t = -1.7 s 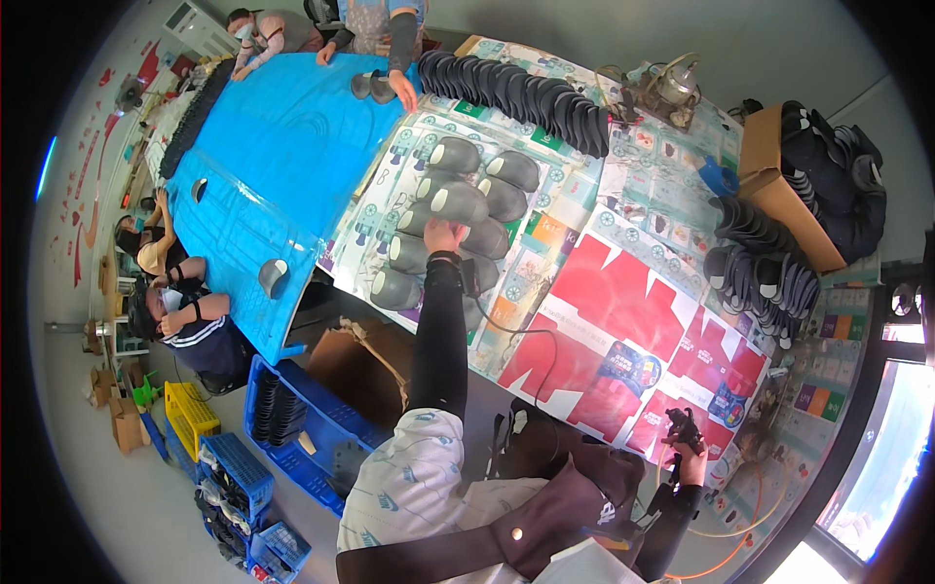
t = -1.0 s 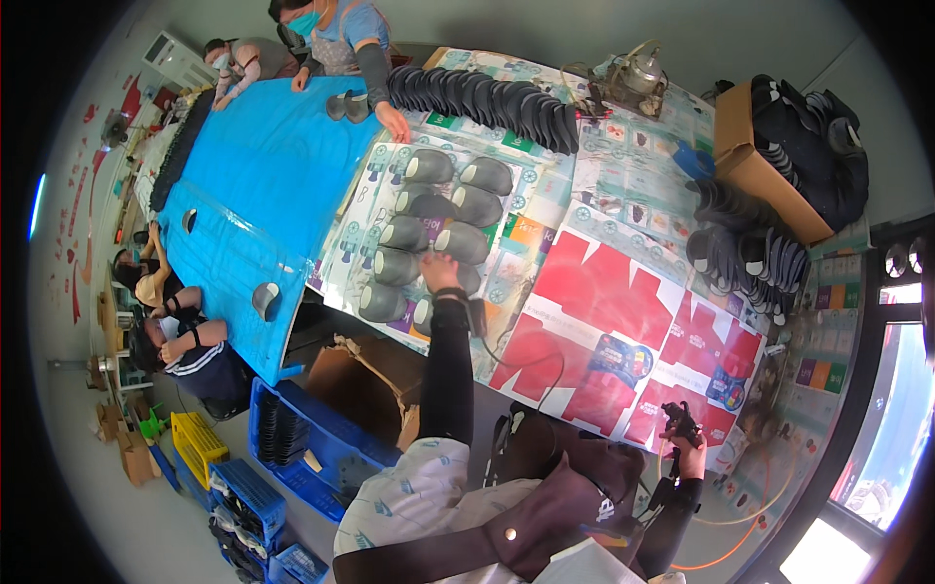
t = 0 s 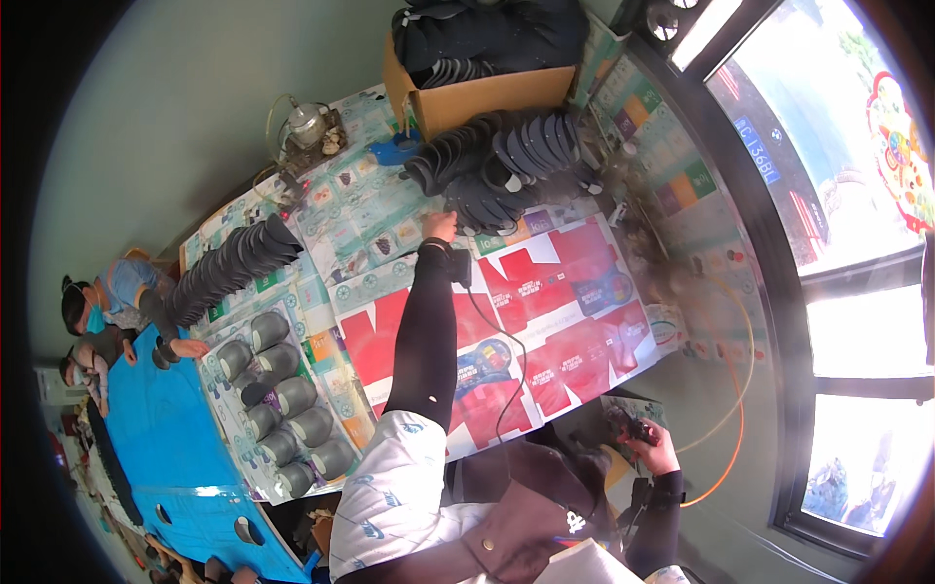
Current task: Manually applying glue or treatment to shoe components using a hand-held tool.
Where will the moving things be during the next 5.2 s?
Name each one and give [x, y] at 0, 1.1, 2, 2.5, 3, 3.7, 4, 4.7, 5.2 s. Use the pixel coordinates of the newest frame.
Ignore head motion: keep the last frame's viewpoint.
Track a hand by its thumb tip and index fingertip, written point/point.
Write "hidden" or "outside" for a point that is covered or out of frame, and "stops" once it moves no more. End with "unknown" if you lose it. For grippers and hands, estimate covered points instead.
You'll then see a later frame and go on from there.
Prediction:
black spray gun with hose: [631, 429] [619, 352] [656, 340] [634, 335] [634, 332] [638, 343] [641, 343] [646, 337] [636, 352]
dark curved shoe piece with white patch: hidden [430, 413] [607, 340] stops
left hand: [455, 206]/[455, 213] [410, 412]/[399, 407] [589, 340]/[575, 334] [572, 340]/[562, 335] [570, 337]/[561, 331] [574, 335]/[567, 332] [574, 335]/[569, 333] [578, 334]/[569, 332] [575, 334]/[561, 333]
right hand: [627, 437]/[627, 422] [623, 364]/[616, 351] [661, 354]/[655, 344] [642, 344]/[639, 337] [638, 339]/[636, 332] [643, 350]/[638, 341] [646, 353]/[639, 346] [652, 342]/[647, 336] [640, 362]/[633, 359]

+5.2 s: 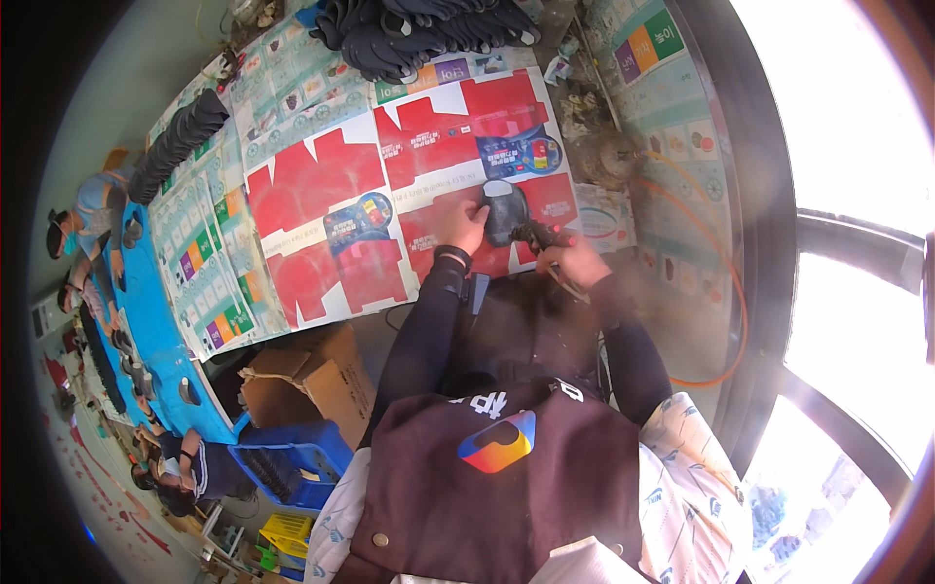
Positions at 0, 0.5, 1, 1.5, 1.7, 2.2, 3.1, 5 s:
black spray gun with hose: [542, 237] [532, 199] [530, 201] [529, 199] [525, 224] [529, 232] [516, 217] [477, 221]
dark curved shoe piece with white patch: [504, 212] [504, 211] [504, 211] [504, 211] [504, 211] [500, 211] [195, 239] [181, 209]
left hand: [486, 203]/[472, 200] [452, 201]/[447, 201] [422, 207]/[425, 208] [435, 209]/[437, 209] [438, 210]/[438, 209] [470, 207]/[467, 212] [201, 251]/[198, 245] [316, 215]/[316, 202]
right hand: [543, 251]/[539, 245] [539, 212]/[534, 210] [534, 217]/[531, 218] [536, 213]/[531, 208] [538, 237]/[532, 235] [541, 245]/[534, 240] [521, 233]/[511, 222] [479, 242]/[474, 224]

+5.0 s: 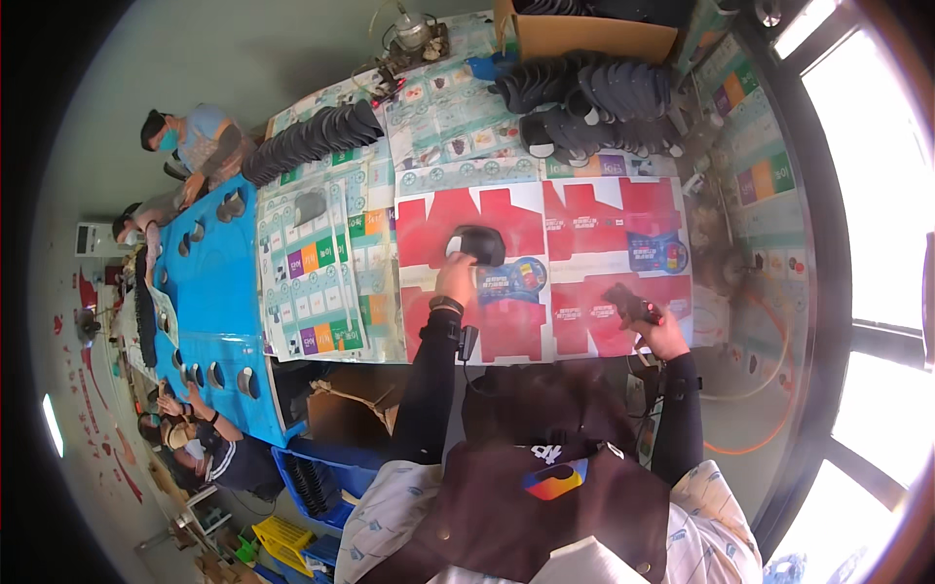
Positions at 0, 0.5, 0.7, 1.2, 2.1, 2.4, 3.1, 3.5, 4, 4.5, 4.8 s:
black spray gun with hose: [633, 305] [646, 326] [628, 326] [581, 316] [594, 303] [588, 312] [586, 327] [593, 314] [587, 332] [574, 304] [572, 298]
dark curved shoe piece with white patch: [475, 247] [552, 321] [555, 321] [549, 311] [553, 313] [554, 313] [553, 312] [557, 313] [554, 312] [546, 311] [544, 312]
left hand: [469, 262]/[471, 249] [525, 307]/[535, 282] [533, 311]/[515, 286] [531, 306]/[522, 301] [543, 305]/[539, 298] [540, 306]/[534, 297] [536, 304]/[534, 298] [543, 305]/[540, 300] [543, 307]/[536, 299] [520, 306]/[517, 299] [514, 304]/[513, 298]
right hand: [632, 323]/[628, 307] [645, 340]/[641, 328] [631, 339]/[629, 326] [584, 324]/[585, 317] [597, 308]/[600, 302] [591, 324]/[593, 315] [588, 330]/[591, 322] [599, 320]/[602, 316] [592, 339]/[592, 334] [572, 312]/[573, 303] [571, 307]/[572, 300]

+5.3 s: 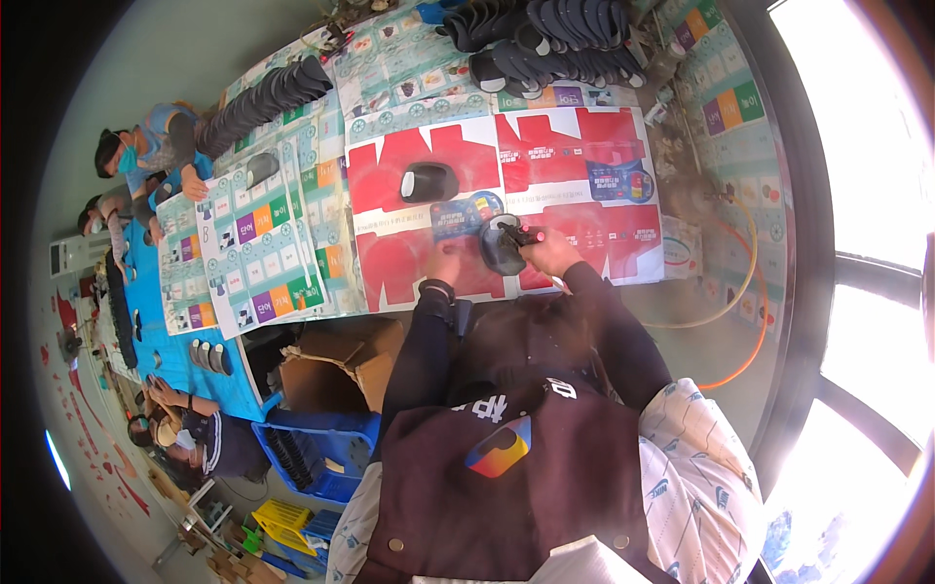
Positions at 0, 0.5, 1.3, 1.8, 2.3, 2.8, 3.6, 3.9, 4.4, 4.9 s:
black spray gun with hose: [520, 237] [522, 235] [525, 259] [592, 225] [564, 238] [563, 244] [576, 233] [540, 234] [475, 247] [464, 228]
dark curved shoe piece with white patch: [503, 245] [503, 245] [501, 245] [426, 239] [268, 198] [268, 185] stops
dark curved shoe piece with white patch: [428, 182] [428, 182] [428, 182] [428, 182] [428, 182] [428, 182] [412, 223] [434, 268] [446, 235] [446, 235]
left hand: [452, 245]/[451, 240] [449, 243]/[450, 240] [476, 246]/[477, 247] [411, 236]/[411, 240] [269, 210]/[268, 210] [292, 205]/[296, 205] [408, 233]/[406, 244] [418, 271]/[410, 274] [442, 244]/[437, 235] [444, 244]/[444, 237]
right hand: [526, 244]/[525, 238] [525, 246]/[523, 241] [535, 264]/[534, 256] [596, 239]/[586, 231] [567, 253]/[561, 241] [556, 260]/[557, 250] [575, 247]/[571, 236] [545, 253]/[541, 238] [480, 257]/[480, 245] [463, 234]/[468, 228]

